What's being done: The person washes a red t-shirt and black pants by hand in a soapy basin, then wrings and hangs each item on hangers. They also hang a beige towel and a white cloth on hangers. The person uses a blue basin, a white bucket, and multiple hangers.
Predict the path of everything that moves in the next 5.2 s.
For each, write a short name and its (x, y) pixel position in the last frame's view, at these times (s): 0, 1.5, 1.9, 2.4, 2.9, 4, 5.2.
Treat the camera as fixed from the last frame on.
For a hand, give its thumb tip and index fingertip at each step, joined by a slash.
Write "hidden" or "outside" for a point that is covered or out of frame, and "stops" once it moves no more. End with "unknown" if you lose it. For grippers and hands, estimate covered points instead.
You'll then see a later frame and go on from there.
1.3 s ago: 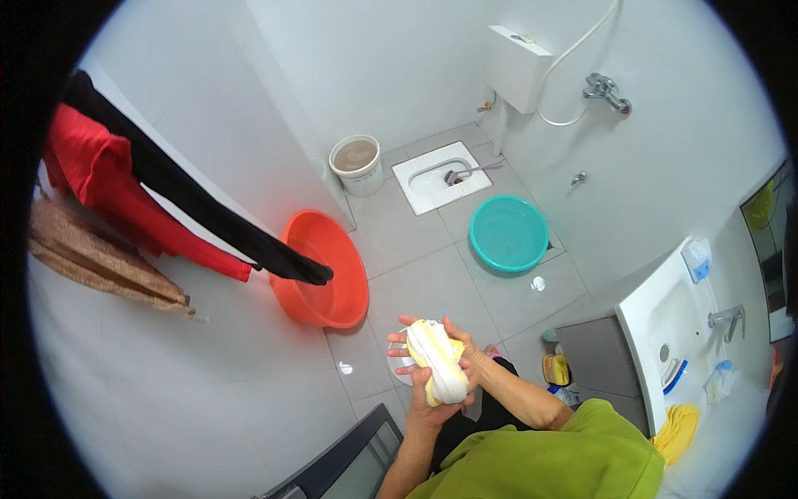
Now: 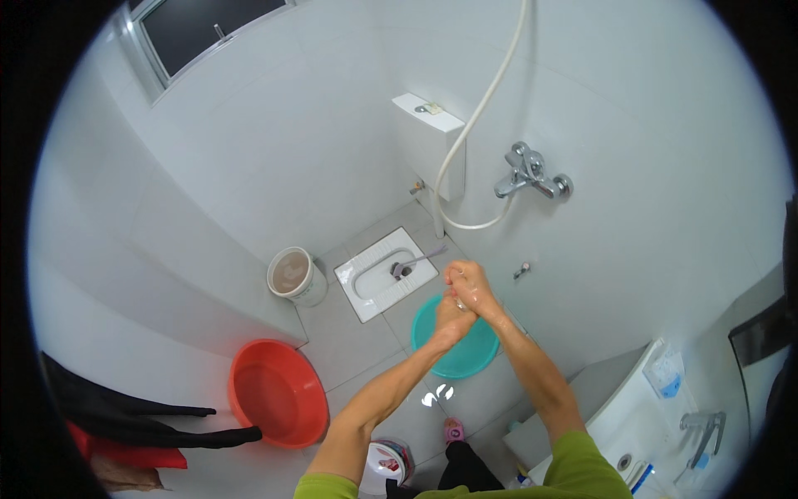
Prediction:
left hand: (481, 305)/(470, 300) outside outside outside outside/(302, 493) outside outside
right hand: (452, 273)/(448, 283) outside (248, 498)/(246, 492) unknown

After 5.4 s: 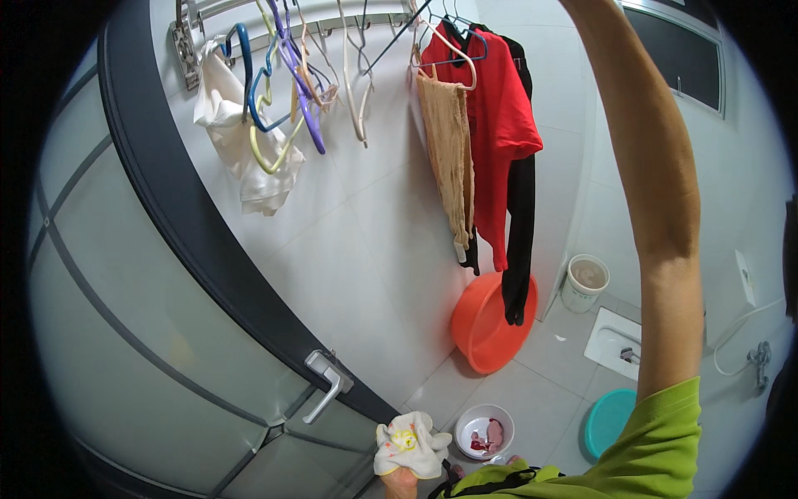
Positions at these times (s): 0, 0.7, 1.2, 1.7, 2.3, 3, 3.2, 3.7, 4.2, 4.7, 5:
white cloth with yellow trim: (411, 445) (402, 452) (400, 440) (402, 437) (416, 417) (361, 443) (372, 435) (444, 398) (485, 372) (484, 342) (485, 317)
peach wire hanger: (322, 62) (322, 62) (322, 62) (322, 62) (348, 54) (368, 46) (376, 43) (542, 204) (489, 317) (458, 369) (428, 397)
thin blue hanger: (393, 35) (433, 42) hidden hidden hidden hidden hidden hidden hidden hidden hidden
white plastic hanger: (355, 87) (355, 87) (350, 56) (411, 67) (402, 84) stops
left hand: (383, 432)/(401, 421) (411, 440)/(415, 423) (437, 440)/(422, 416) (437, 440)/(414, 410) (447, 440)/(435, 404) (432, 430)/(409, 397) (431, 427)/(406, 394) (482, 399)/(446, 361) (521, 382)/(495, 343) (539, 364)/(519, 327) (538, 336)/(509, 293)
right hand: outside (433, 19)/(454, 26) (349, 71)/(378, 81) (432, 34)/(443, 58) (411, 46)/(424, 56) (387, 21)/(392, 42) outside/(421, 26) (616, 310)/(606, 304) (594, 374)/(594, 372) (568, 409)/(574, 394) (535, 413)/(536, 405)

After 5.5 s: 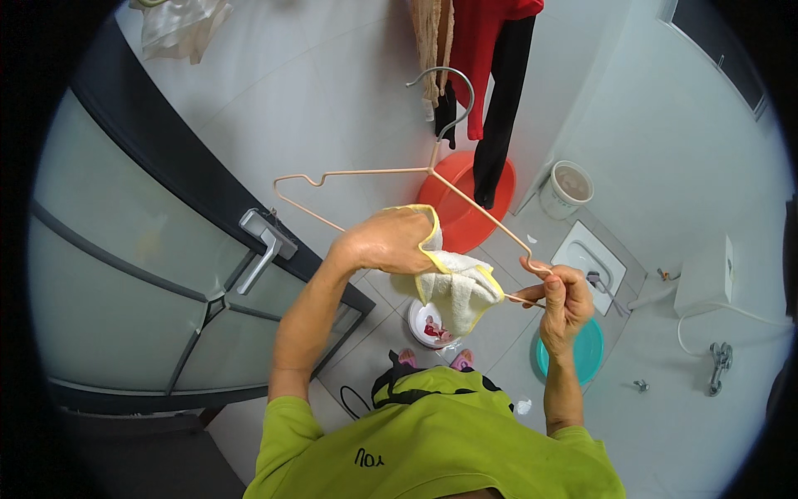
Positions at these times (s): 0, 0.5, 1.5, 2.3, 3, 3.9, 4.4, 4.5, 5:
white cloth with yellow trim: (451, 281) (436, 289) (421, 255) (430, 229) (440, 274) (408, 269) (338, 310) (334, 311) (338, 300)
peach wire hanger: (421, 206) (421, 201) (471, 183) (445, 169) (444, 210) (394, 221) (341, 289) (325, 298) (339, 285)
left hand: (438, 268)/(418, 250) (452, 250)/(429, 229) (346, 192)/(350, 195) (488, 299)/(484, 293) (369, 223)/(372, 222) (320, 239)/(318, 233) (291, 343)/(290, 340) (286, 351)/(284, 348) (291, 339)/(286, 333)
right hand: (553, 279)/(544, 275) (538, 281)/(528, 280) (568, 271)/(556, 272) (540, 270)/(532, 269) (563, 278)/(552, 282) (515, 197)/(518, 204) outside outside outside

